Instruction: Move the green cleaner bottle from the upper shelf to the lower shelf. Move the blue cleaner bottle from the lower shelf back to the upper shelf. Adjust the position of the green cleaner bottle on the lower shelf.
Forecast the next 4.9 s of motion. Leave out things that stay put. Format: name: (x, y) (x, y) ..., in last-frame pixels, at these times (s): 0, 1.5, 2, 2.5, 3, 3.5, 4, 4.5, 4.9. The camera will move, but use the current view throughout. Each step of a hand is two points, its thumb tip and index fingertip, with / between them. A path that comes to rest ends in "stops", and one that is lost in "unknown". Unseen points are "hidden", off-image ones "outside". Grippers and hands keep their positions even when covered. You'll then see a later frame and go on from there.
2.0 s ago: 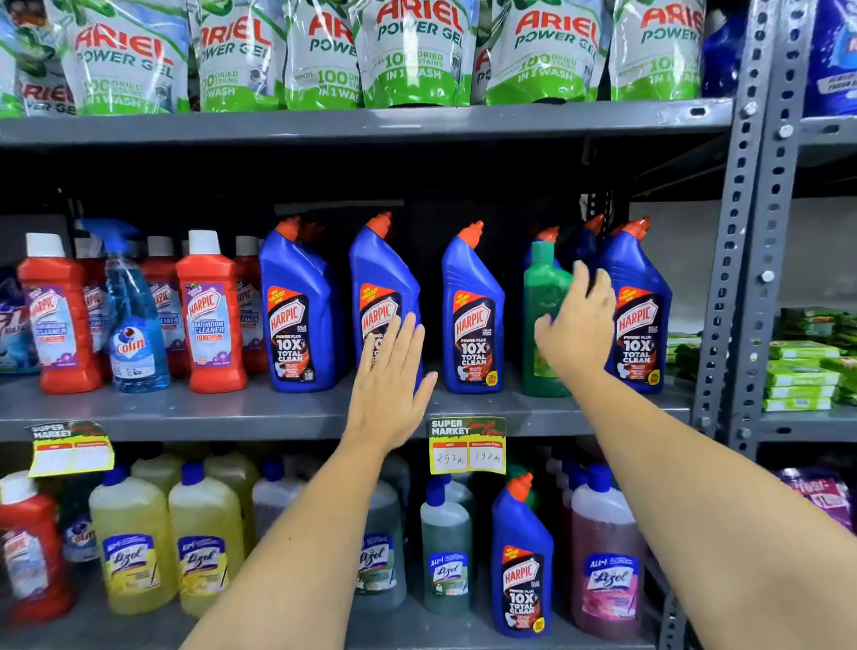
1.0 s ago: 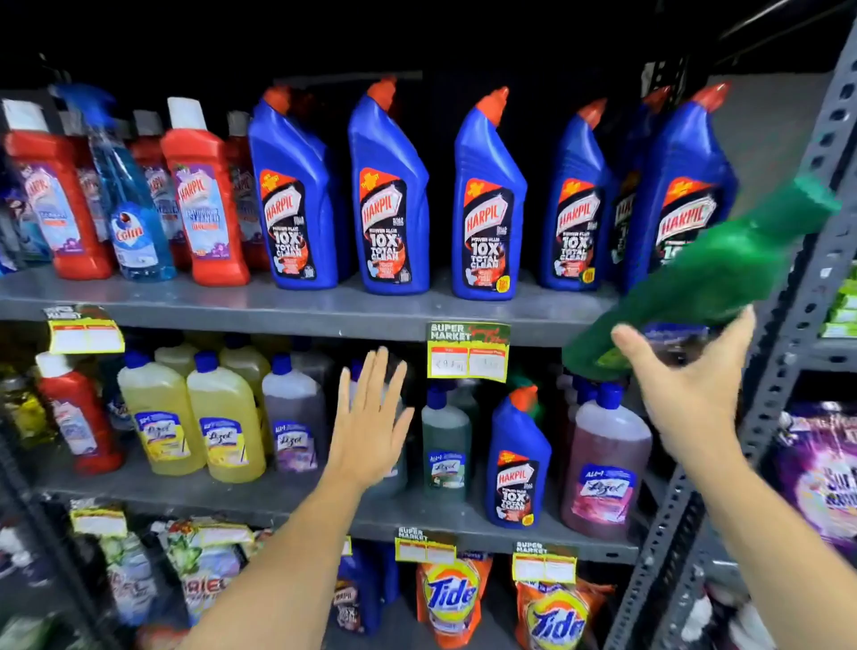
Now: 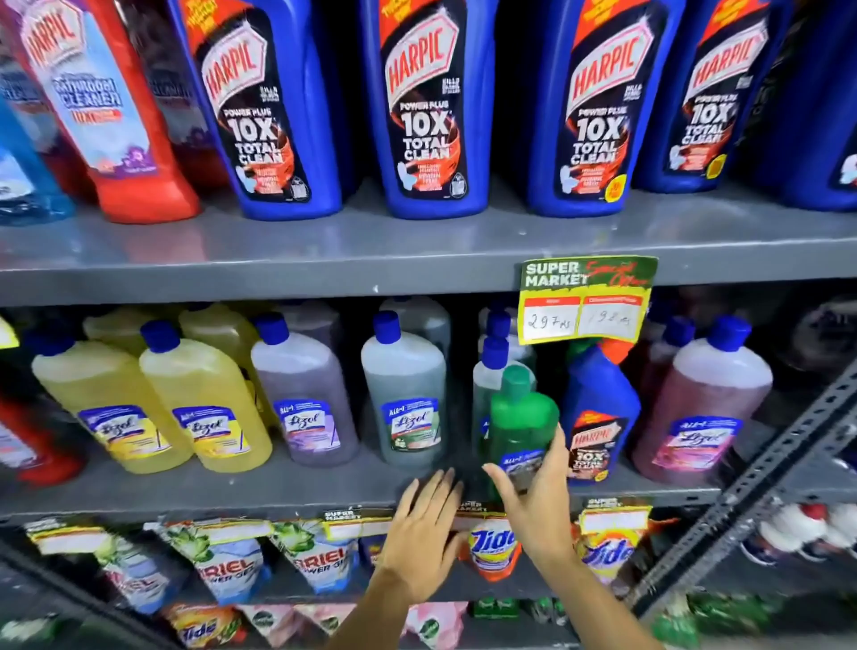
blue Harpic cleaner bottle: (599, 409) outside (816, 27) (779, 42) (760, 44) (752, 50) (750, 66) stops
left hand: (463, 539)/(454, 494) (545, 291)/(576, 251) (520, 244)/(504, 239) (515, 243)/(503, 232) (512, 243)/(503, 229) (512, 243)/(505, 227) (502, 292)/(493, 234) (475, 520)/(452, 497) (475, 523)/(453, 497)
right hand: (488, 463)/(544, 419) (708, 439)/(833, 363) (705, 167)/(842, 76) (688, 181)/outside (671, 167)/(829, 68) (674, 171)/(815, 77) (753, 196)/outside (499, 450)/(564, 395) (483, 467)/(532, 422)

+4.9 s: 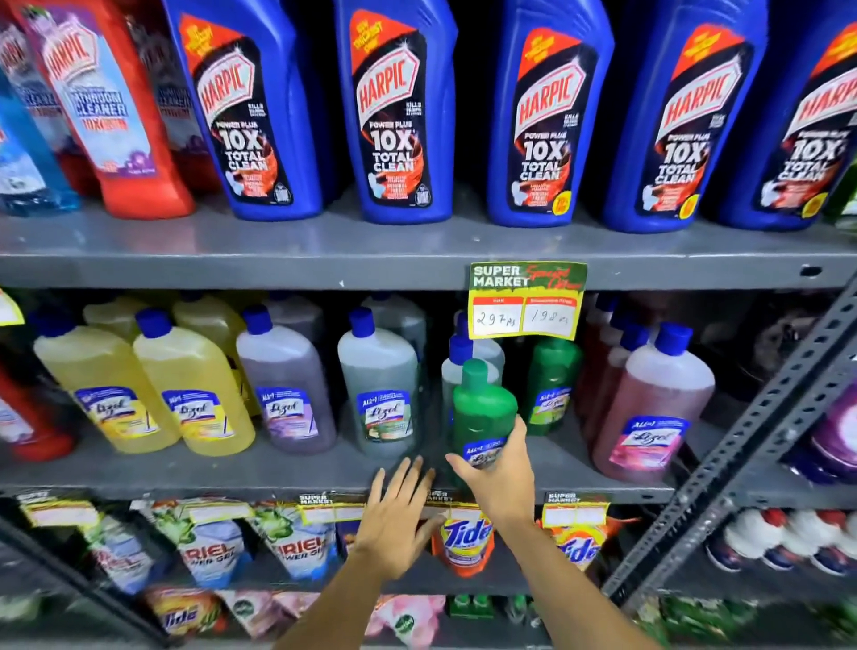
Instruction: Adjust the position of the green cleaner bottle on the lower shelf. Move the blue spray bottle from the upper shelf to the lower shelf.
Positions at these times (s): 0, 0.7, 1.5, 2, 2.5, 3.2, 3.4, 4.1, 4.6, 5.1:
green Lizol cleaner bottle: (482, 423) (555, 407) (554, 408) (555, 409) (566, 414) hidden hidden hidden hidden hidden
blue Colin spray bottle: (23, 145) (23, 145) (23, 145) (23, 145) (23, 145) (23, 145) (23, 145) outside outside (16, 386)
left hand: (440, 510)/(423, 487) (440, 512)/(428, 477) (441, 511)/(428, 479) (444, 510)/(430, 469) (408, 472)/(392, 432) outside outside outside outside (63, 491)/(77, 469)
right hand: (446, 456)/(495, 416) (510, 438)/(567, 416) (512, 441)/(569, 419) (513, 441)/(571, 417) (476, 469)/(509, 421) (51, 184)/(62, 119) outside outside outside (20, 449)/(27, 390)

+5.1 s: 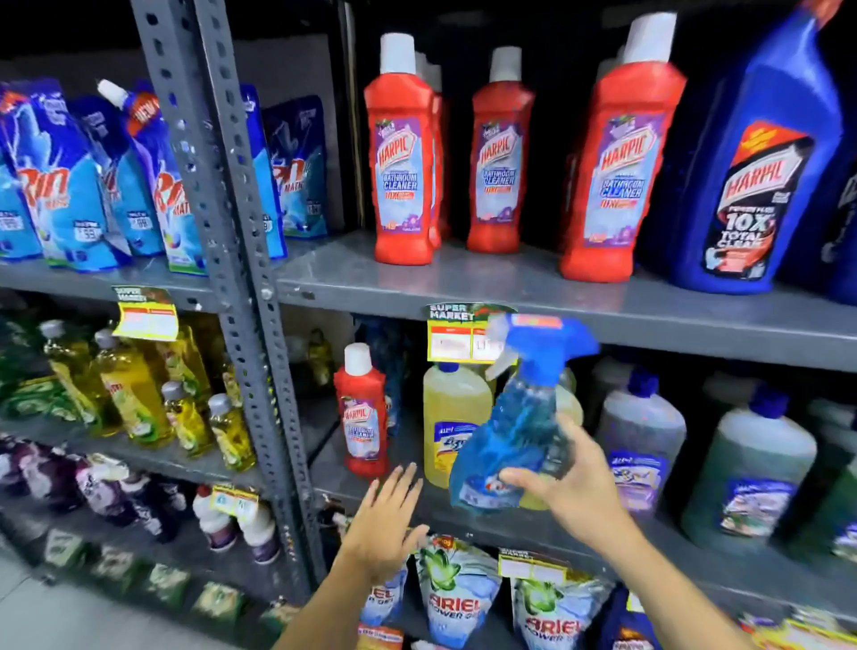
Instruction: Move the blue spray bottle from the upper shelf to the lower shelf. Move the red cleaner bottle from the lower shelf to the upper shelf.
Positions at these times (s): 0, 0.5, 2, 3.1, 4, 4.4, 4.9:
blue Colin spray bottle: (517, 422) (475, 444) (453, 439) stops
red Harpic bathroom cleaner bottle: (362, 413) (362, 413) (362, 413) (487, 164) (493, 165) stops
left hand: (423, 517)/(410, 495) (420, 543)/(409, 512) (387, 536)/(390, 491) (411, 297)/(411, 282) stops
right hand: (503, 481)/(517, 426) (467, 485)/(485, 446) (348, 427)/(374, 406) (466, 166)/(491, 147) (473, 250)/(498, 209) (471, 263)/(495, 217) (489, 262)/(493, 226)

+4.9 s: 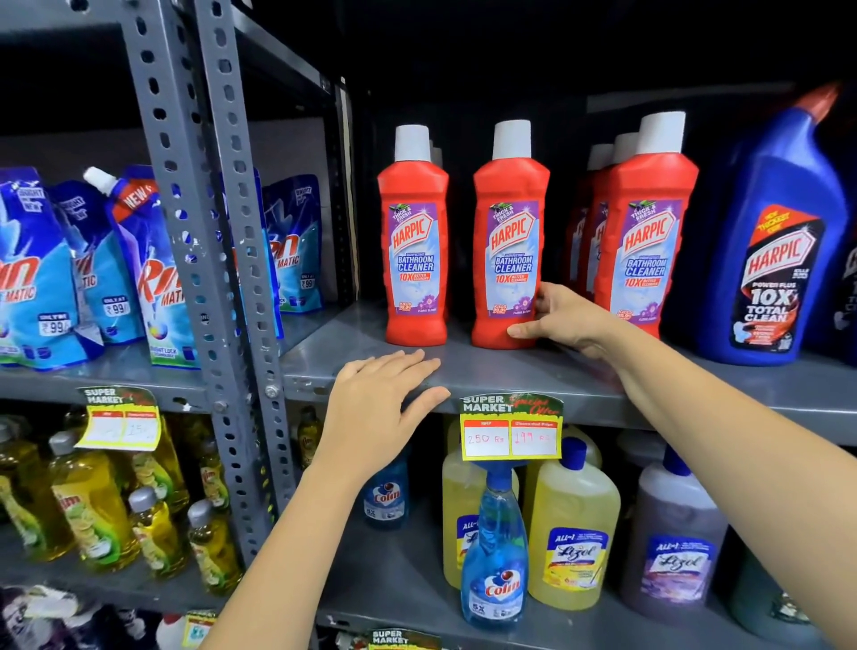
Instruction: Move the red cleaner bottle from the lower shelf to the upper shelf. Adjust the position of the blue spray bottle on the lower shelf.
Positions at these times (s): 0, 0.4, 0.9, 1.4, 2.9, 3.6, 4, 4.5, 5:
blue Colin spray bottle: (494, 547) (494, 547) (494, 547) (494, 547) (435, 526) (381, 495) (378, 496) (373, 494) (368, 497)
left hand: (441, 386)/(433, 362) (442, 385)/(433, 362) (442, 384)/(432, 362) (437, 413)/(418, 365) (401, 649)/(384, 615) outside/(384, 611) outside/(384, 611) outside/(386, 596) outside/(384, 601)
right hand: (510, 340)/(507, 300) (510, 340)/(512, 292) (507, 345)/(510, 304) (567, 303)/(570, 278) (429, 570)/(455, 547) (376, 540)/(402, 511) (366, 533)/(391, 495) (364, 530)/(379, 497) (360, 533)/(376, 496)

